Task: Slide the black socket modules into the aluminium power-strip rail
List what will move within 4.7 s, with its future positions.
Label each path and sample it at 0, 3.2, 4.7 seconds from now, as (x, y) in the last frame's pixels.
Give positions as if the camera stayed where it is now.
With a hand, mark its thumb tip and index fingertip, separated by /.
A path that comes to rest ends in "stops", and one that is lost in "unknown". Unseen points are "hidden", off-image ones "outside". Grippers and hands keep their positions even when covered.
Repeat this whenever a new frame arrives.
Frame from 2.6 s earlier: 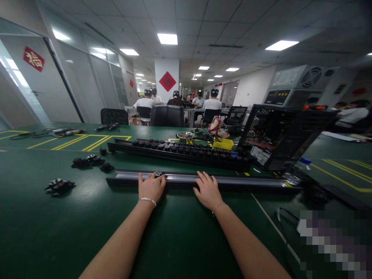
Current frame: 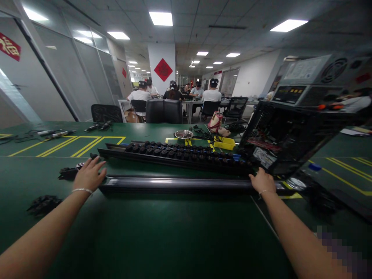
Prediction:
black rail with socket modules: (177, 157) (203, 194) (200, 196)
black socket module: hidden (146, 191) (138, 190)
left hand: (106, 170)/(105, 162) (130, 203)/(130, 199) (137, 193)/(137, 184)
right hand: (251, 174)/(258, 170) (308, 195)/(307, 193) (192, 197)/(189, 186)

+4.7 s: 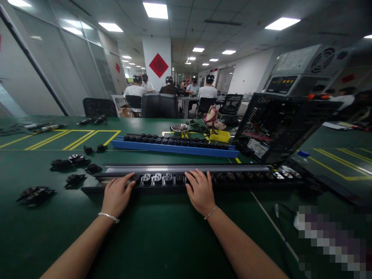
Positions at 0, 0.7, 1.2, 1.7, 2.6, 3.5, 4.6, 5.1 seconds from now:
black socket module: (134, 179) (133, 179) (124, 179) (118, 181) (99, 181) (80, 182) (55, 194) (55, 194)
left hand: (133, 181)/(133, 173) (134, 180)/(132, 171) (125, 180)/(124, 171) (123, 179)/(117, 176) (105, 179)/(100, 177) (89, 180)/(81, 180) (120, 176)/(117, 169) (150, 181)/(147, 174)

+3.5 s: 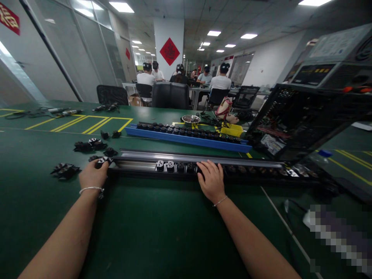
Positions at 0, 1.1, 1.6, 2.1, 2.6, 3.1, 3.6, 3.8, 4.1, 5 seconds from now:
black socket module: (101, 163) (82, 170) stops
black socket module with white face: (160, 165) (160, 165) (160, 164) (156, 164) (150, 164) (142, 163) (137, 162) (134, 163) (131, 162) (120, 163)
left hand: (108, 162)/(101, 161) (136, 160)/(133, 153) (162, 167)/(159, 161) (157, 166)/(155, 160) (151, 165)/(149, 159) (145, 164)/(143, 158) (140, 163)/(137, 158) (137, 163)/(135, 158) (135, 163)/(133, 158) (125, 163)/(124, 157)

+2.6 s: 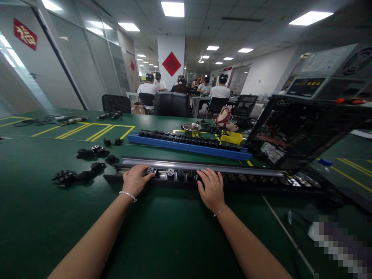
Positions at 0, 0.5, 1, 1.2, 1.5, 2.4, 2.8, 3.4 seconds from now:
black socket module with white face: (151, 171) (143, 171) (138, 170) (135, 170) (132, 170) (122, 170) (119, 170) hidden
left hand: (151, 173)/(150, 167) (145, 171)/(143, 166) (140, 171)/(138, 165) (138, 171)/(136, 165) (135, 171)/(134, 165) (126, 170)/(125, 164) (123, 170)/(122, 164) unknown

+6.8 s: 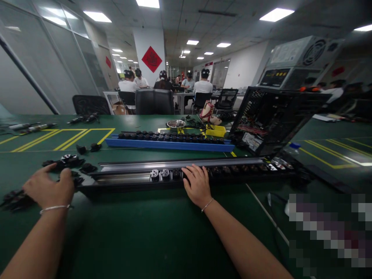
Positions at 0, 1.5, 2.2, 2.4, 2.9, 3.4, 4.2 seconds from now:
black socket module with white face: (155, 174) (153, 174) (150, 175) (149, 174) (146, 175) (142, 175) (136, 176)
left hand: (71, 170)/(59, 165) (157, 177)/(155, 169) (153, 178)/(151, 169) (152, 178)/(150, 169) (148, 179)/(147, 170) (144, 179)/(143, 170) (138, 179)/(137, 170)

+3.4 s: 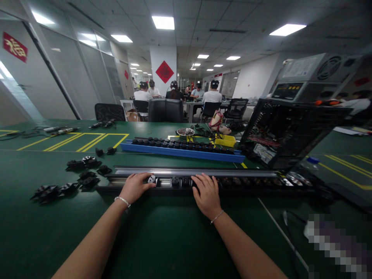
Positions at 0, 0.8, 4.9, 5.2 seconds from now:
black socket module with white face: (153, 180) (147, 180) hidden (98, 179)

